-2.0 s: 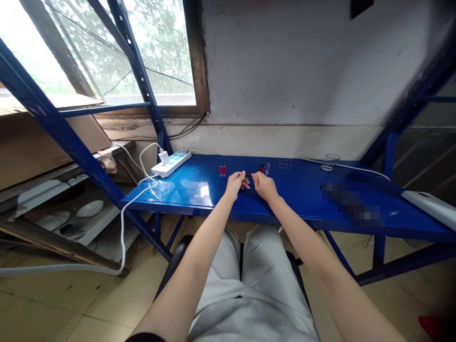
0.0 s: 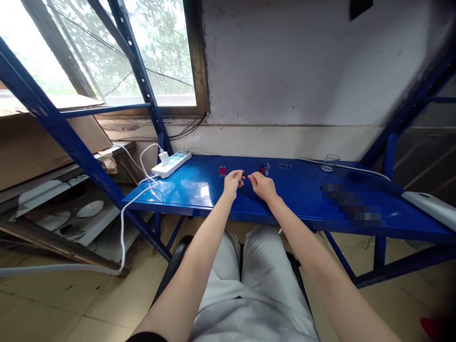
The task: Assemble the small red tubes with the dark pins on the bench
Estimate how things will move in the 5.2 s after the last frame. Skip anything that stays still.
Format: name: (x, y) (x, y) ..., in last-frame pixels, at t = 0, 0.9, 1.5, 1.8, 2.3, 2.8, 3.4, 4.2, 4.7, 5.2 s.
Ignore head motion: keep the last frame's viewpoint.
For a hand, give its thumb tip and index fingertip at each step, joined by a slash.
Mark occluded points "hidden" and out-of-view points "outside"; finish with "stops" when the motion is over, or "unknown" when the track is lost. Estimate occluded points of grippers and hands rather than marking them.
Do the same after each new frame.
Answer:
black flexible strip: (245, 176) (247, 175) (245, 175) (245, 175) (248, 178) (250, 182) (256, 179) (263, 171) stops
small clear tube: (249, 177) (251, 176) (248, 176) (248, 176) (251, 171) (249, 175) hidden hidden hidden (267, 173)
left hand: (243, 170)/(243, 172) (245, 172)/(246, 172) (242, 171)/(243, 172) (242, 171)/(242, 172) (245, 174)/(245, 176) (249, 178)/(248, 179) (248, 179)/(246, 177) (244, 180)/(244, 179) stops
right hand: (250, 177)/(251, 180) (253, 177)/(252, 177) (252, 177)/(250, 176) (252, 177)/(249, 176) (257, 174)/(256, 177) (247, 183)/(249, 186) (253, 179)/(254, 180) (262, 175)/(263, 177) (263, 176)/(265, 177) (267, 176)/(267, 178)

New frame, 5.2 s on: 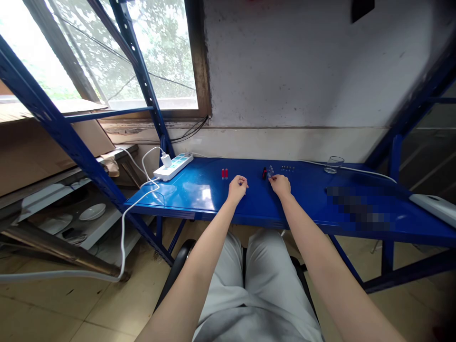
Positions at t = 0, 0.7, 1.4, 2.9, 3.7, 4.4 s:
red flexible strip: (227, 173) (227, 173) (227, 173) (243, 161) (254, 176) (250, 176)
small clear tube: (227, 177) (227, 177) (227, 177) (248, 163) (258, 176) (257, 178)
left hand: (247, 183)/(247, 182) (247, 183)/(247, 182) (245, 181)/(247, 181) (242, 160)/(242, 160) (252, 175)/(252, 176) (245, 172)/(246, 177)
right hand: (270, 179)/(270, 181) (269, 179)/(270, 182) (270, 176)/(267, 182) (263, 178)/(261, 182) (262, 176)/(260, 181) (258, 179)/(257, 178)

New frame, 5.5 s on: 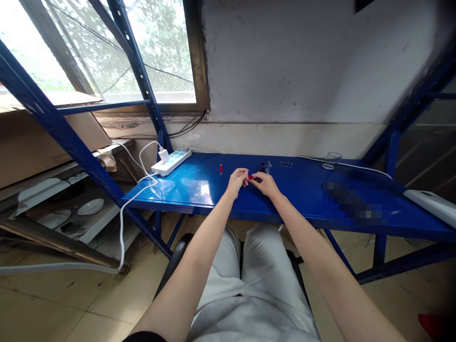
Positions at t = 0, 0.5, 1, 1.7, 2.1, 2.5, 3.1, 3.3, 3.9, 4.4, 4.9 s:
red flexible strip: (251, 178) (266, 174) stops
red flexible strip: (221, 168) (221, 168) (221, 168) (221, 168) (221, 168) (221, 168) (221, 168) (223, 168) (231, 169) (237, 170) (245, 174)
small clear tube: (221, 172) (221, 172) (221, 172) (221, 172) (221, 172) (221, 172) (221, 172) (224, 171) (234, 170) (242, 169) (250, 175)
left hand: (248, 172)/(248, 171) (244, 172)/(244, 172) (244, 173)/(244, 172) (245, 173)/(245, 172) (245, 173)/(245, 173) (246, 173)/(245, 174) (246, 175)/(247, 173) (230, 164)/(231, 160) (220, 170)/(223, 168) (234, 167)/(236, 167) (243, 172)/(245, 172)
right hand: (249, 179)/(249, 180) (264, 178)/(267, 181) (262, 176)/(265, 179) (269, 177)/(269, 178) (267, 177)/(268, 180) (266, 177)/(270, 178) (271, 169)/(268, 165) (263, 171)/(259, 169) (259, 174)/(255, 172) (254, 175)/(250, 171) (252, 174)/(252, 178)

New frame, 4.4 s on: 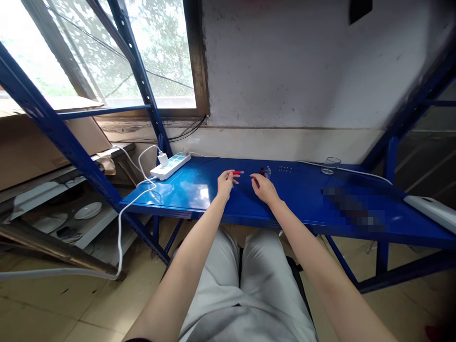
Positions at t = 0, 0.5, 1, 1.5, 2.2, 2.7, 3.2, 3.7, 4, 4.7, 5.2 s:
red flexible strip: (236, 174) (245, 178) (244, 178) (243, 179) (250, 184) (262, 179) (263, 179) (262, 180) (262, 180) (262, 180) (257, 180)
small clear tube: (241, 173) (249, 179) (249, 179) (247, 175) hidden hidden hidden (270, 181) (270, 181) (270, 182) (264, 182)
left hand: (233, 171)/(235, 171) (242, 176)/(244, 176) (240, 175)/(242, 176) (240, 175)/(241, 177) (247, 181)/(245, 181) (240, 176)/(239, 178) (239, 176)/(239, 179) (239, 177)/(239, 179) (248, 183)/(249, 178) (259, 184)/(262, 182) (252, 180)/(253, 179)
right hand: (253, 180)/(249, 175) (252, 178)/(251, 182) (250, 181)/(249, 177) (252, 179)/(250, 178) (247, 185)/(247, 188) (259, 184)/(264, 188) (263, 184)/(266, 187) (265, 183)/(268, 187) (265, 184)/(270, 186) (268, 184)/(271, 186) (264, 186)/(264, 186)

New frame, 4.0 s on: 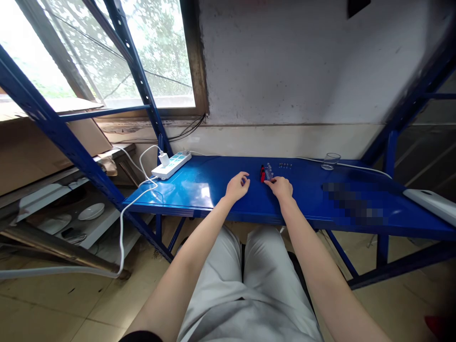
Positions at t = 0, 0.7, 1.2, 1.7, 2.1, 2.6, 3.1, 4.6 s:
red flexible strip: (262, 178) (262, 178) (257, 177) (258, 178) (259, 180) (254, 175) (230, 171) (216, 174)
small clear tube: (270, 179) (271, 179) (265, 179) (263, 181) (262, 182) (255, 179) (229, 175) (217, 178)
left hand: (248, 180)/(250, 176) (259, 181)/(262, 180) (253, 177)/(254, 176) (254, 177)/(257, 175) (256, 179)/(258, 177) (256, 179)/(255, 180) (233, 175)/(230, 177) (258, 180)/(264, 168)
right hand: (266, 181)/(270, 183) (268, 182)/(271, 184) (265, 183)/(265, 183) (264, 184)/(264, 185) (259, 183)/(261, 184) (256, 181)/(259, 184) (256, 179)/(255, 179) (272, 180)/(271, 181)

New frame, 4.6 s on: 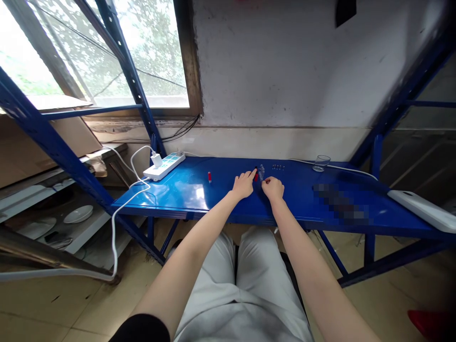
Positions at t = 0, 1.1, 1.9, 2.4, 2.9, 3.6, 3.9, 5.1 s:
red flexible strip: (256, 177) (247, 178) (247, 178) (247, 178) (247, 177) (251, 181) (243, 175) (216, 175)
small clear tube: (261, 177) (262, 179) (256, 183) (255, 182) (253, 183) (253, 184) (243, 179) (216, 179)
left hand: (250, 182)/(257, 170) (244, 177)/(243, 177) (243, 177)/(242, 177) (242, 177)/(241, 177) (242, 177)/(243, 174) (249, 181)/(250, 180) (241, 172)/(241, 173) (215, 173)/(216, 173)
right hand: (265, 182)/(264, 182) (261, 181)/(262, 182) (255, 185)/(256, 187) (254, 185)/(255, 187) (254, 185)/(255, 187) (252, 184)/(253, 186) stops

